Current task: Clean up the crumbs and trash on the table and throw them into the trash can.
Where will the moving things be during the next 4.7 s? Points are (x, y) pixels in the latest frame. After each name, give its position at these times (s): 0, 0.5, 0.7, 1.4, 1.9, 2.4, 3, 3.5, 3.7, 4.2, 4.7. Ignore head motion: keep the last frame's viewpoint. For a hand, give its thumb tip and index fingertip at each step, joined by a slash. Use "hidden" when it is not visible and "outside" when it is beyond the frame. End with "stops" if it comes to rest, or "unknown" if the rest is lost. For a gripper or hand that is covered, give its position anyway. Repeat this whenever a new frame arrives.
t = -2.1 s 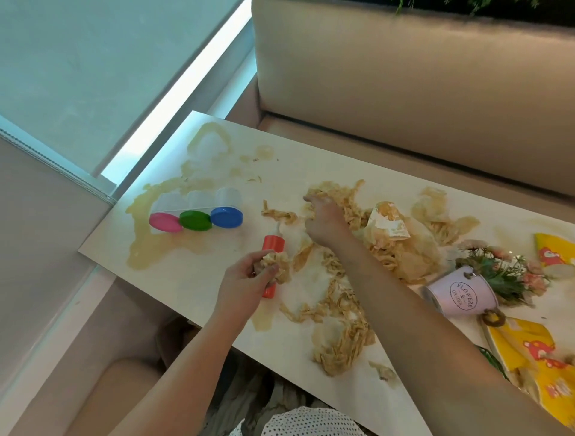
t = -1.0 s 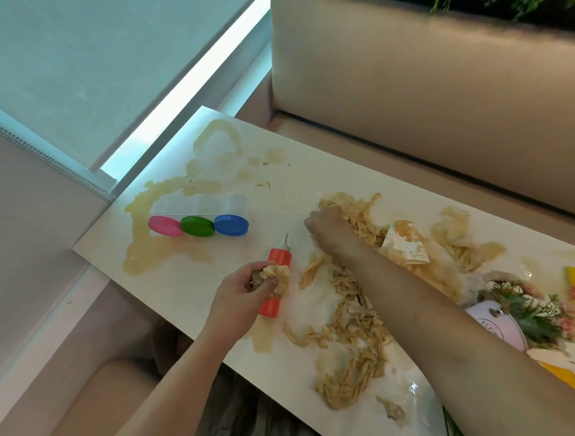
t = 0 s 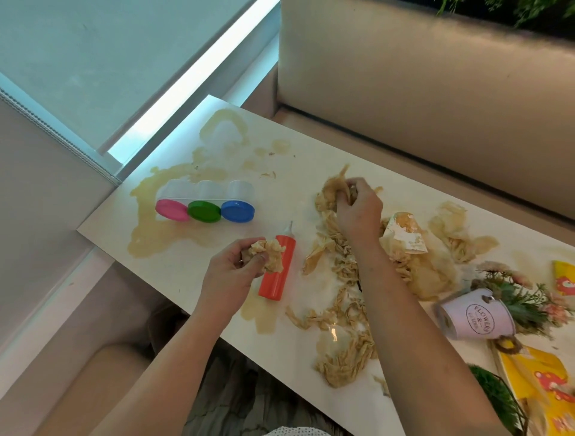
small crumpled tissue wad: (266, 254) (220, 256) (171, 266) (79, 327) (135, 334) hidden hidden hidden hidden hidden hidden
soggy brown tissue clump: (336, 192) (292, 210) (227, 227) (100, 311) (158, 322) hidden hidden hidden hidden hidden hidden
left hand: (262, 257)/(265, 241) (219, 259)/(218, 242) (170, 266)/(167, 251) (84, 323)/(78, 315) (136, 331)/(133, 326) (155, 327)/(146, 326) (117, 332)/(114, 323) (116, 293)/(117, 281) (157, 274)/(159, 262) (267, 276)/(272, 263) (274, 287)/(281, 275)
right hand: (342, 191)/(342, 184) (293, 208)/(293, 200) (225, 224)/(222, 219) (93, 311)/(99, 303) (161, 329)/(161, 320) (176, 327)/(176, 318) (139, 326)/(137, 323) (139, 298)/(130, 290) (186, 279)/(172, 269) (320, 253)/(324, 224) (345, 247)/(332, 242)

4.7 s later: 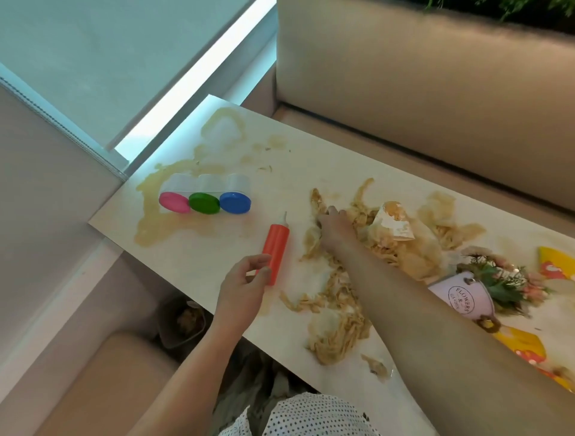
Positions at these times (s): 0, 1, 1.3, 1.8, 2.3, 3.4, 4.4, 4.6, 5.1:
ragged stained tissue wad: (317, 234) (313, 242) (308, 250) (308, 255) (300, 260) (282, 267) (110, 251) (74, 272) (89, 310)
bunch of wet tissue scraps: (361, 209) (361, 209) (361, 209) (358, 214) (349, 196) (329, 213) (189, 227) (143, 248) (126, 302)
left hand: (264, 267)/(271, 256) (308, 246)/(310, 240) (304, 257)/(302, 247) (309, 261)/(303, 247) (297, 266)/(296, 255) (282, 271)/(280, 261) (101, 252)/(103, 244) (66, 277)/(64, 269) (90, 313)/(86, 309)
right hand: (335, 234)/(323, 229) (316, 254)/(315, 243) (338, 253)/(332, 235) (374, 248)/(361, 244) (352, 201)/(361, 193) (334, 231)/(326, 222) (162, 227)/(152, 216) (114, 253)/(102, 243) (111, 302)/(107, 293)

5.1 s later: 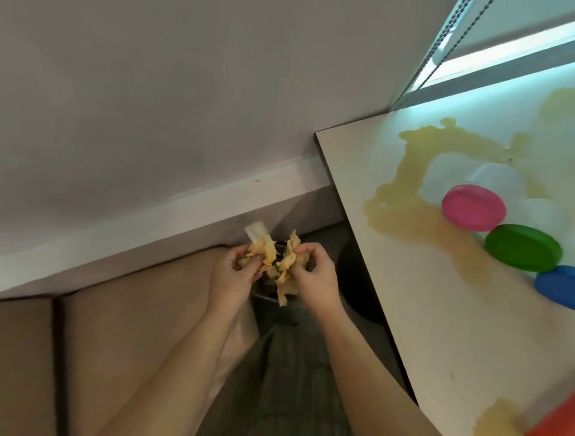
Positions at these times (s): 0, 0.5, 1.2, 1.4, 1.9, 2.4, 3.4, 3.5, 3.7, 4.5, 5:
ragged stained tissue wad: (260, 249) (264, 261) hidden hidden hidden hidden hidden hidden hidden hidden hidden
bunch of wet tissue scraps: (289, 263) (273, 266) hidden hidden hidden hidden hidden hidden hidden hidden hidden
left hand: (260, 257)/(258, 246) (269, 262)/(264, 258) (253, 243)/(250, 233) (280, 251)/(278, 234) (504, 418)/(509, 389) outside outside outside outside outside outside
right hand: (290, 264)/(294, 251) (269, 266)/(271, 257) (288, 249)/(284, 227) (314, 252)/(307, 223) outside outside outside outside outside outside outside

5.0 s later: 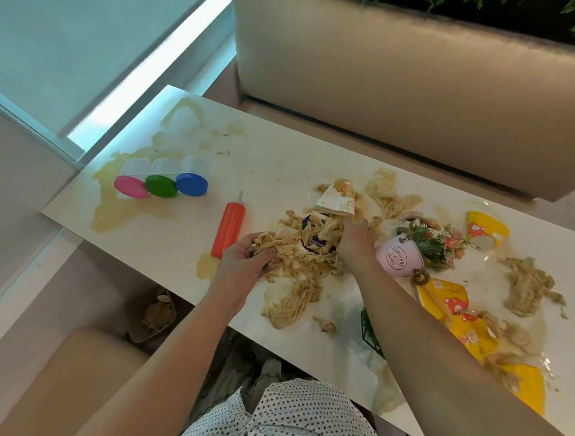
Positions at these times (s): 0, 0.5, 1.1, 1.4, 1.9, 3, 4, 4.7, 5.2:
shredded brown tissue wad: (272, 245) (263, 242) (260, 240) (240, 234) (143, 238) (65, 316) (127, 310) hidden hidden
large soaked brown napkin: (358, 225) (337, 195) (332, 197) (307, 204) (200, 200) (86, 287) (135, 306) hidden hidden
left hand: (275, 252)/(276, 238) (269, 247)/(269, 232) (264, 244)/(265, 228) (240, 238)/(240, 225) (146, 242)/(144, 230) (68, 318)/(65, 317) (126, 305)/(122, 311) (65, 307)/(62, 299) (124, 271)/(127, 256)
right hand: (350, 244)/(343, 229) (343, 202)/(340, 191) (338, 202)/(337, 191) (312, 197)/(312, 190) (202, 199)/(199, 191) (87, 288)/(82, 282) (150, 303)/(148, 297) (81, 300)/(72, 293) (162, 250)/(150, 240)

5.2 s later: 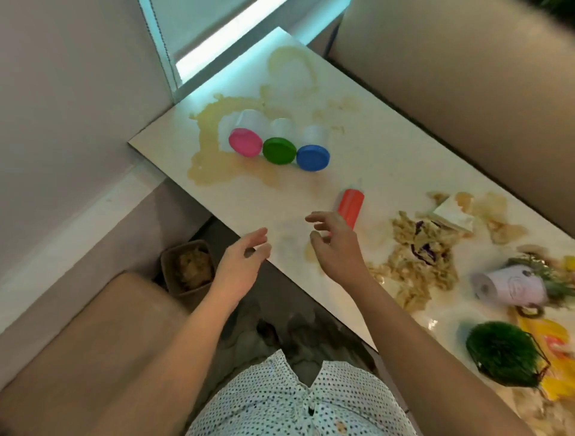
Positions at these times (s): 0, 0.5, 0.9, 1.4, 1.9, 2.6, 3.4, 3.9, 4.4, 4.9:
wrinkled brown tissue clump: (412, 293) (412, 293) (402, 312) (441, 259) (456, 253) (409, 282) (403, 284) (366, 280) (364, 281) (388, 256)
stringy brown tissue scraps: (404, 232) (404, 232) (404, 232) (404, 232) (404, 232) (404, 232) (407, 233) (383, 260) (409, 261) (427, 239)
left hand: (270, 244)/(268, 228) (398, 284)/(402, 271) (419, 297)/(420, 284) (418, 288)/(420, 276) (415, 276)/(413, 260) (399, 275)/(397, 268) (394, 275)/(390, 269) (362, 277)/(361, 270) (349, 279)/(351, 275) (378, 250)/(378, 240)
right hand: (315, 233)/(306, 219) (426, 285)/(432, 261) (403, 317)/(403, 278) (456, 256)/(449, 248) (461, 258)/(455, 246) (452, 261)/(464, 242) (434, 240)/(432, 226) (399, 283)/(396, 249) (417, 272)/(416, 265) (435, 248)/(434, 238)

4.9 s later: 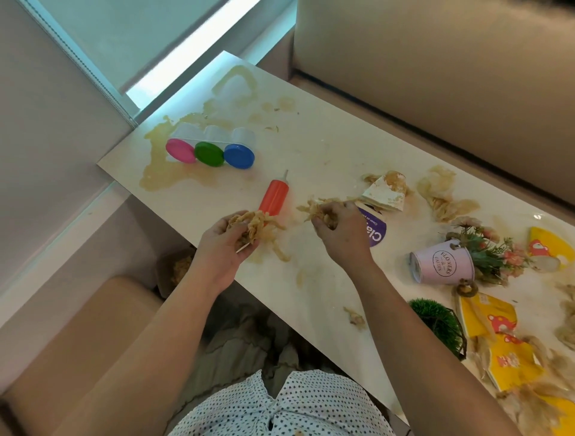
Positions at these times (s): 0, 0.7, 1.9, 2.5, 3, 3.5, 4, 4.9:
wrinkled brown tissue clump: (254, 227) (87, 213) (159, 273) (145, 266) hidden hidden hidden hidden
stringy brown tissue scraps: (322, 212) (142, 192) (171, 269) (149, 263) hidden hidden hidden hidden
tiny tissue scrap: hidden hidden hidden hidden hidden (251, 240) (280, 250) hidden
left hand: (245, 223)/(249, 215) (81, 211)/(84, 206) (154, 268)/(154, 274) (131, 266)/(128, 265) (89, 240)/(85, 229) (197, 196)/(203, 184) (257, 228)/(263, 221) (317, 239)/(320, 233)
right hand: (314, 217)/(318, 209) (132, 198)/(139, 192) (158, 262)/(169, 263) (153, 243)/(151, 248) (111, 197)/(106, 212) (257, 200)/(249, 195) (287, 263)/(281, 253) (386, 201)/(399, 187)

